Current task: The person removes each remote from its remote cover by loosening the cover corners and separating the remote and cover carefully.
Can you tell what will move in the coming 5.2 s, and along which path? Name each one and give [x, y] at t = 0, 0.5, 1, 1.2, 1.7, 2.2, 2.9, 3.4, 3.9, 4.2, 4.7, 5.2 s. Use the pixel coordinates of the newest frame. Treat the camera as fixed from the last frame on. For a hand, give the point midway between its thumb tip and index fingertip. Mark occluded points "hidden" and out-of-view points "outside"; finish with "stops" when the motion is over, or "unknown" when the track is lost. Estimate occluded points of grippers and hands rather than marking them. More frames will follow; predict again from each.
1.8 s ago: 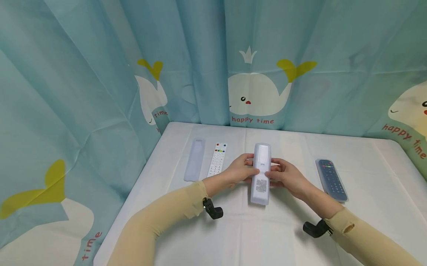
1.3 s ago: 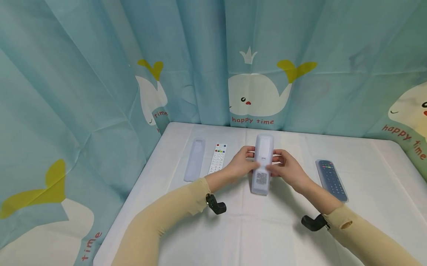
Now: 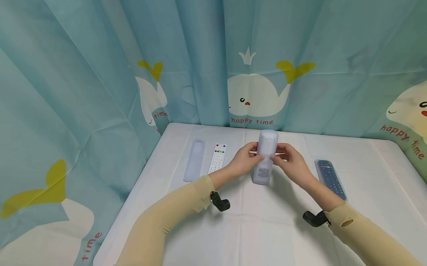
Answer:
translucent silicone remote cover: [265, 159] [266, 159] [265, 159] [266, 160] [265, 161] [266, 162] [265, 162] [264, 163] [264, 164] [263, 165] [264, 168] [264, 170]
left hand: [263, 150] [265, 151] [264, 151] [265, 151] [265, 151] [266, 152] [265, 151] [265, 150] [260, 137] [259, 138] [256, 152] [256, 163]
right hand: [273, 150] [276, 137] [277, 137] [278, 138] [273, 139] [271, 146] [273, 142] [271, 146] [270, 147] [270, 148] [272, 148] [272, 145]

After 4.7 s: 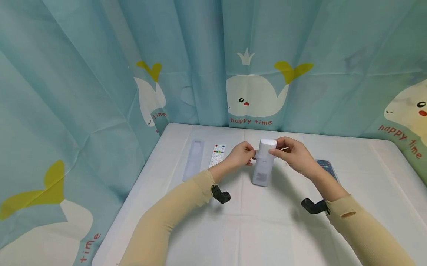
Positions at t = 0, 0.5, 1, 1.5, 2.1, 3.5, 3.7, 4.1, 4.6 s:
left hand: [255, 152] [255, 163] [254, 158] [264, 152] [273, 157] [254, 160] [253, 166] [253, 168] [269, 164]
right hand: [271, 148] [271, 145] [269, 141] stops

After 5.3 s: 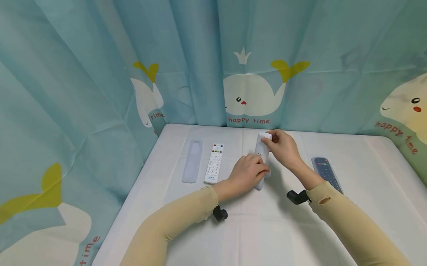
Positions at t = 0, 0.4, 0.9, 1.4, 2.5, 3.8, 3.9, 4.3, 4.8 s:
white remote control: [262, 156] [261, 160] [262, 160] [260, 160] [261, 158] [270, 147] [270, 147] [266, 151] [263, 153]
translucent silicone remote cover: [260, 181] [258, 173] [259, 174] [258, 174] [261, 183] [264, 161] [263, 161] [261, 166] [259, 168]
left hand: [269, 172] [252, 161] [250, 166] [248, 171] [267, 179] [252, 164] [253, 163] [256, 161] [253, 157]
right hand: [265, 136] [266, 137] [267, 137] [264, 137] [265, 137] [281, 125] [281, 125] [275, 128] [272, 130]

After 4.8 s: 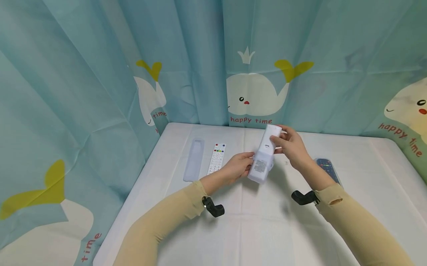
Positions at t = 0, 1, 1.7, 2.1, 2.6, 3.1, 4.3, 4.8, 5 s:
translucent silicone remote cover: [261, 168] [263, 169] [268, 168] [268, 169] [267, 171] [268, 174] [268, 178] stops
left hand: [255, 157] [263, 168] [262, 172] [263, 172] [262, 173] [262, 172] [264, 175] stops

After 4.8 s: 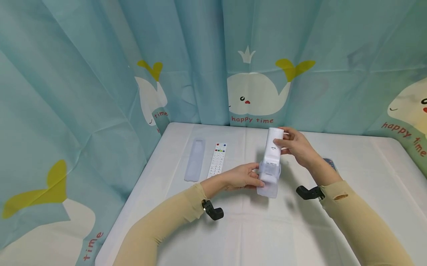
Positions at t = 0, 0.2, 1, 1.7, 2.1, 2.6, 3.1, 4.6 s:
translucent silicone remote cover: [269, 180] [269, 180] [268, 182] [267, 181] [267, 182] [266, 185] [263, 182] [263, 189]

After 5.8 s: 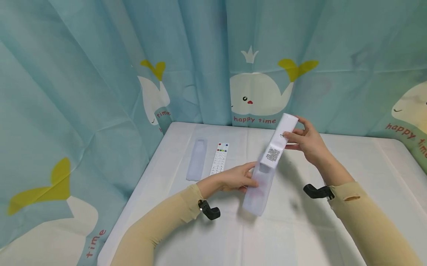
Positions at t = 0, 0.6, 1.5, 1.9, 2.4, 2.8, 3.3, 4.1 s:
white remote control: [279, 141] [289, 133] [288, 135] [280, 141] [274, 151] [271, 155] [267, 162] [267, 166]
translucent silicone remote cover: [259, 186] [259, 185] [252, 180] [247, 179] [243, 176] [243, 175] [242, 175] [242, 169]
left hand: [261, 176] [260, 174] [253, 169] [247, 167] [244, 165] [243, 164] [242, 164] [242, 158]
right hand: [290, 124] [296, 123] [292, 131] [284, 141] [277, 151] [275, 157] [272, 166] [273, 170]

